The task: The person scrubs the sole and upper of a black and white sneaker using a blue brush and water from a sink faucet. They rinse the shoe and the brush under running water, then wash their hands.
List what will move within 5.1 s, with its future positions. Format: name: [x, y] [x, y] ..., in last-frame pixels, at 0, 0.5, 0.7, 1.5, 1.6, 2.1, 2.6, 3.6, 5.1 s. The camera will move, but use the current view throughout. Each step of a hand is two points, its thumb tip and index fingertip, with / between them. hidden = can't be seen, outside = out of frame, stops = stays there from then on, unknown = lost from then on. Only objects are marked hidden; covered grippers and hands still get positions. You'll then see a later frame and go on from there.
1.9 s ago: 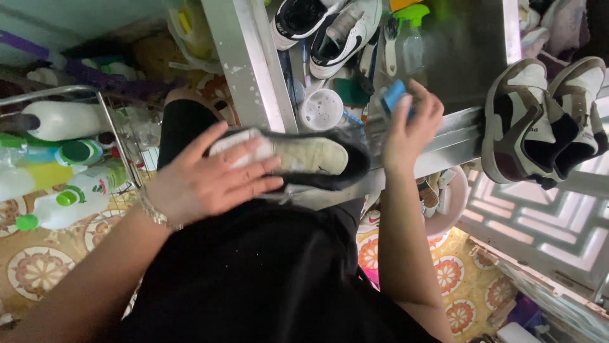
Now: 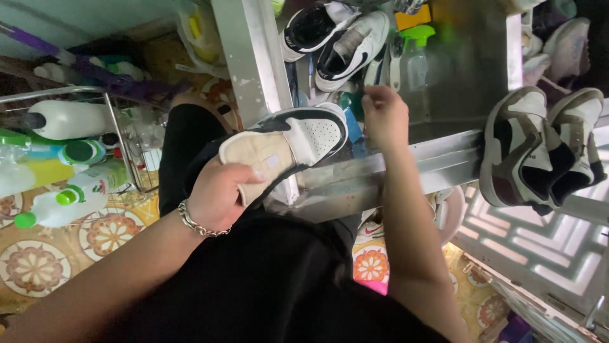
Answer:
black and white sneaker with cream tongue: [278, 152] [272, 146] [273, 143] [287, 149] [289, 151] [314, 152] [316, 164] [318, 163] [338, 150]
blue scrubbing brush: [353, 124] [355, 103] [356, 96] [343, 128] [341, 133] [328, 167] [354, 158] [348, 155] [305, 191]
left hand: [269, 176]/[269, 146] [273, 172]/[286, 139] [263, 165]/[283, 136] [286, 171]/[292, 146] [292, 169]/[293, 147] [305, 142]/[327, 141] [304, 141]/[335, 144] [320, 201]/[337, 166] [293, 121]/[339, 131]
right hand: [368, 102]/[366, 98] [343, 130]/[356, 107] [354, 102]/[364, 97] [351, 125]/[351, 112] [352, 120]/[353, 105] [320, 180]/[330, 154] [332, 180]/[338, 154] [331, 175]/[332, 155] [313, 211]/[307, 191]

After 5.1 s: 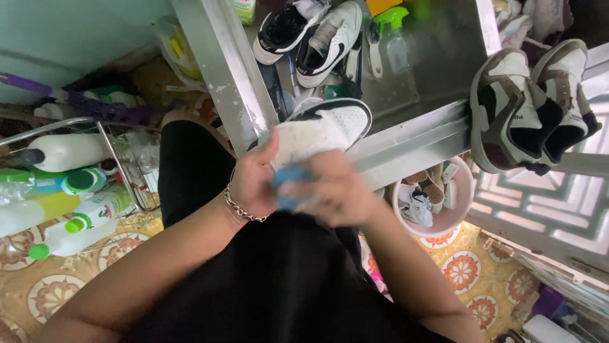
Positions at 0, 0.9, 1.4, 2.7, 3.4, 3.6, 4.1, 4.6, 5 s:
black and white sneaker with cream tongue: [312, 138] [240, 92] [203, 18] [176, 1] stops
blue scrubbing brush: [293, 186] [367, 79] [398, 95] stops
black and white sneaker with white swoosh: hidden outside outside [285, 150] [270, 121] [282, 134] [315, 20] outside outside
bundle of black shoelaces: hidden hidden hidden hidden hidden [291, 152] [313, 121] [313, 115] [312, 110]
left hand: [263, 117]/[311, 120] [204, 78]/[238, 64] outside [276, 108]/[281, 99] [293, 145]/[275, 124] [278, 155]/[280, 115] [295, 33]/outside [268, 117]/[283, 111] [283, 108]/[283, 87]
right hand: [299, 202]/[290, 184] [359, 81]/[370, 60] [261, 3]/outside [294, 217]/[287, 195] [277, 153]/[271, 153] [306, 151]/[300, 149] [326, 122]/[316, 118] [301, 136]/[303, 136] [313, 108]/[307, 105]

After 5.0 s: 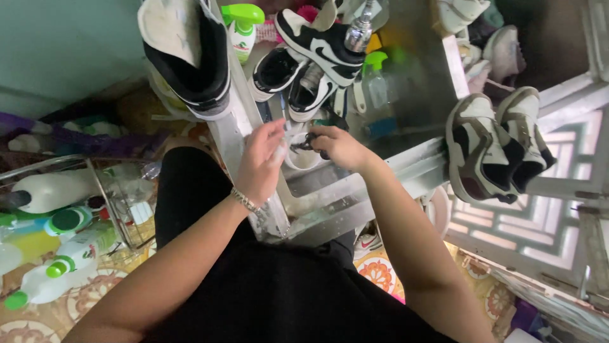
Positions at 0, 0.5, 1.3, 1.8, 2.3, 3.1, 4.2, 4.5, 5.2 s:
bundle of black shoelaces: [308, 143] [313, 140] hidden hidden hidden hidden [409, 99] [375, 93] hidden
left hand: [284, 144]/[282, 124] [294, 99]/[333, 102] [318, 83]/[345, 81] [329, 99]/[350, 86] [332, 96]/[352, 91] [310, 78]/[343, 77] [329, 82]/[365, 94] [349, 83]/[388, 93] [349, 90]/[369, 96]
right hand: [310, 142]/[303, 138] [314, 156]/[320, 135] [327, 112]/[335, 79] [312, 120]/[317, 83] [332, 97]/[338, 62] [318, 104]/[319, 70] [564, 19]/[509, 72] [408, 71]/[383, 80] [343, 104]/[347, 65]

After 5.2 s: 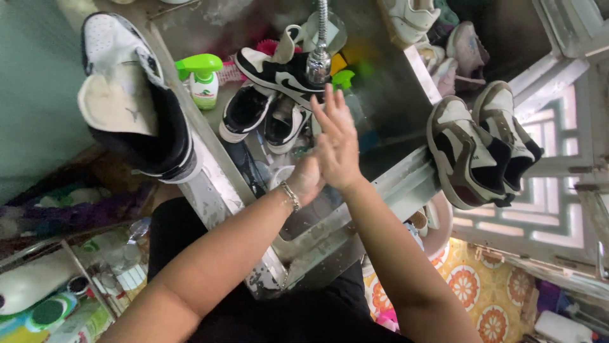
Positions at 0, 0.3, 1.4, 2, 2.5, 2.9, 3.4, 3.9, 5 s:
bundle of black shoelaces: hidden hidden [286, 117] hidden hidden hidden hidden [307, 107] hidden
left hand: [321, 122]/[343, 123] [321, 128]/[335, 126] [282, 105]/[295, 127] [312, 90]/[311, 95] [319, 94]/[303, 93] [319, 105]/[310, 104] [320, 107]/[313, 105] [321, 107]/[315, 105] [317, 96]/[321, 94]
right hand: [317, 140]/[313, 99] [295, 155]/[293, 112] outside [320, 103]/[317, 96] [324, 71]/[316, 79] [315, 78]/[300, 90] [297, 100]/[297, 90] [322, 84]/[314, 92] [316, 95]/[302, 97]

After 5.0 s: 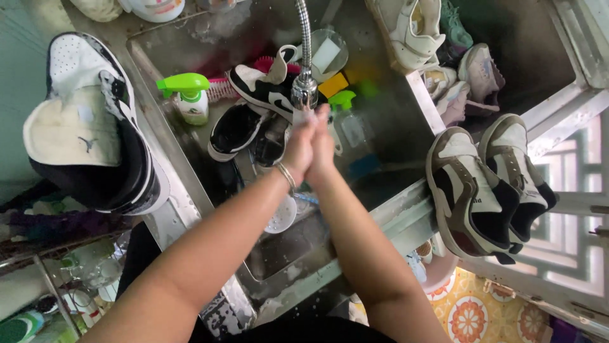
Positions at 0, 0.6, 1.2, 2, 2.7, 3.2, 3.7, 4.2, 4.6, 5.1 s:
bundle of black shoelaces: hidden [295, 134] [306, 134] [307, 129] [307, 126] hidden hidden hidden [309, 125] [309, 129]
left hand: [313, 119]/[319, 116] [261, 97]/[279, 92] [309, 117]/[314, 125] [310, 109]/[312, 108] [304, 101]/[310, 111] [295, 98]/[309, 115] [290, 94]/[303, 100] [284, 92]/[299, 94] [308, 100]/[316, 106] [306, 112]/[307, 107]
right hand: [309, 121]/[297, 119] [307, 120]/[303, 111] [319, 105]/[315, 95] [303, 114]/[294, 120] [317, 101]/[303, 106] [320, 96]/[308, 97] [327, 95]/[318, 90] [332, 98]/[325, 88] [344, 102]/[340, 87] [338, 105]/[336, 94]

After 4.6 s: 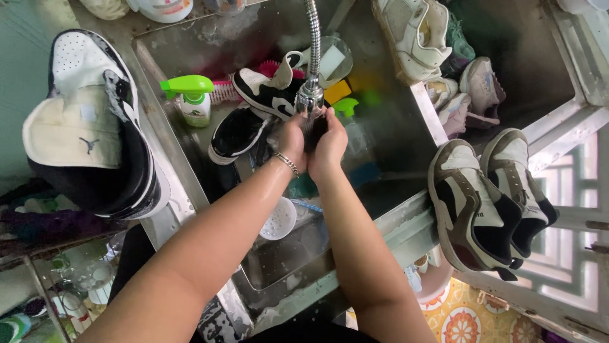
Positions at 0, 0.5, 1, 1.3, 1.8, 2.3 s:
left hand: [312, 106]/[321, 112] [310, 117]/[311, 112] [312, 115]/[298, 94] [278, 106]/[281, 94] [301, 109]/[302, 102] [311, 106]/[318, 108]
right hand: [350, 110]/[346, 95] [343, 113]/[341, 101] [309, 115]/[305, 121] [316, 118]/[309, 113] [318, 113]/[312, 117] [330, 120]/[342, 94]

